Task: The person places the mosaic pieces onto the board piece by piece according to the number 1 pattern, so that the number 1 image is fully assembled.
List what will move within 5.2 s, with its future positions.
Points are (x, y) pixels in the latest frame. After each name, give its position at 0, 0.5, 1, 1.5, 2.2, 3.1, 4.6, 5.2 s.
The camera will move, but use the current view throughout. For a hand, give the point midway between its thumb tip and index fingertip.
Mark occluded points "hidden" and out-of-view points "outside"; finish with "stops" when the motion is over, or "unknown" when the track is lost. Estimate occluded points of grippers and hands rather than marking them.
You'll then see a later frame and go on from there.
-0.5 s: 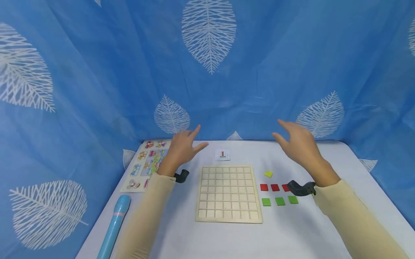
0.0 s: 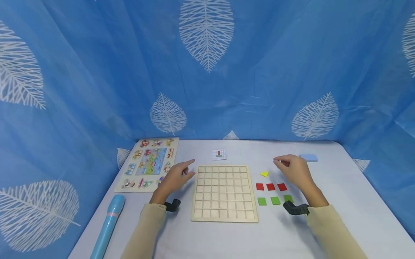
yellow triangular tile: (265, 174) (265, 174) (264, 173) (264, 173) (264, 172) (257, 172) (221, 168) (214, 168)
left hand: (196, 167) (198, 179) stops
right hand: (276, 162) (272, 172) (268, 174) (269, 174) (269, 173) (262, 174) (224, 168) (216, 170)

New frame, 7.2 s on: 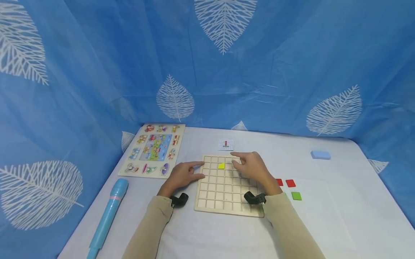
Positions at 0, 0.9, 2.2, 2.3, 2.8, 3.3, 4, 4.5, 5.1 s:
red square tile: (267, 181) (267, 181) (267, 181) (267, 181) (269, 181) (270, 179) (252, 170) (237, 169) (229, 167)
right hand: (233, 159) (274, 181) (271, 182) (271, 182) (272, 183) (272, 181) (254, 173) (239, 171) (231, 168)

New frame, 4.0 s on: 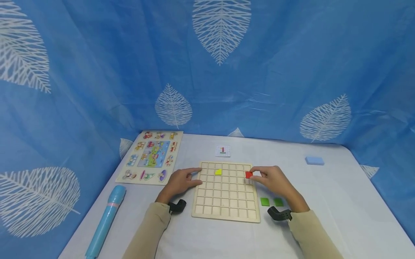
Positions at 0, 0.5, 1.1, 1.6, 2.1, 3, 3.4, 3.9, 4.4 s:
red square tile: (249, 175) (235, 174) (227, 172) stops
right hand: (251, 177) (236, 176) (228, 173) (226, 172) (227, 172) (227, 172) (231, 165) (246, 161) (271, 175)

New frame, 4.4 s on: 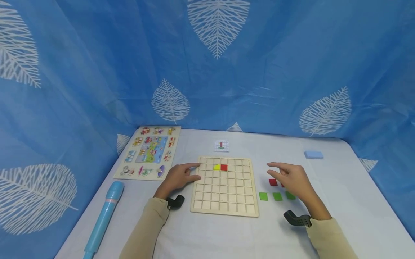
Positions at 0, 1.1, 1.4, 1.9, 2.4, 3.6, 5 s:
red square tile: (273, 182) (273, 182) (273, 182) (274, 180) (273, 175) (239, 171) (224, 173)
right hand: (270, 170) (277, 182) (277, 183) (277, 181) (277, 177) (242, 172) (225, 174)

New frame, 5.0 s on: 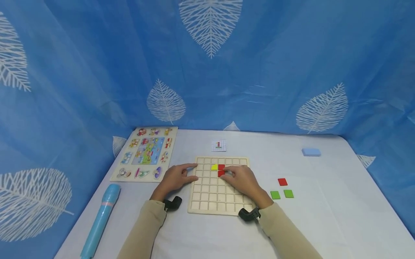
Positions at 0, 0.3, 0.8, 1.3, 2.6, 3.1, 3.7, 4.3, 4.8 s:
right hand: (223, 174) (223, 174) (223, 174) (228, 169) (292, 181) stops

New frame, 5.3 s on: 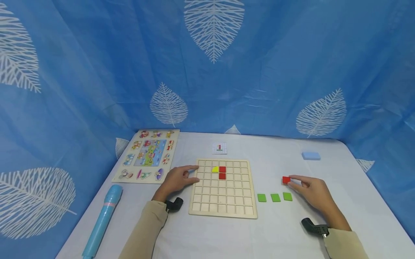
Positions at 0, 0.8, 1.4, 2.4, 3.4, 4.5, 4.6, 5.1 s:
red square tile: (287, 180) (266, 175) (241, 179) (222, 183) stops
right hand: (292, 181) (271, 178) (245, 181) (225, 184) (225, 184) (249, 187) (252, 189) (265, 198)

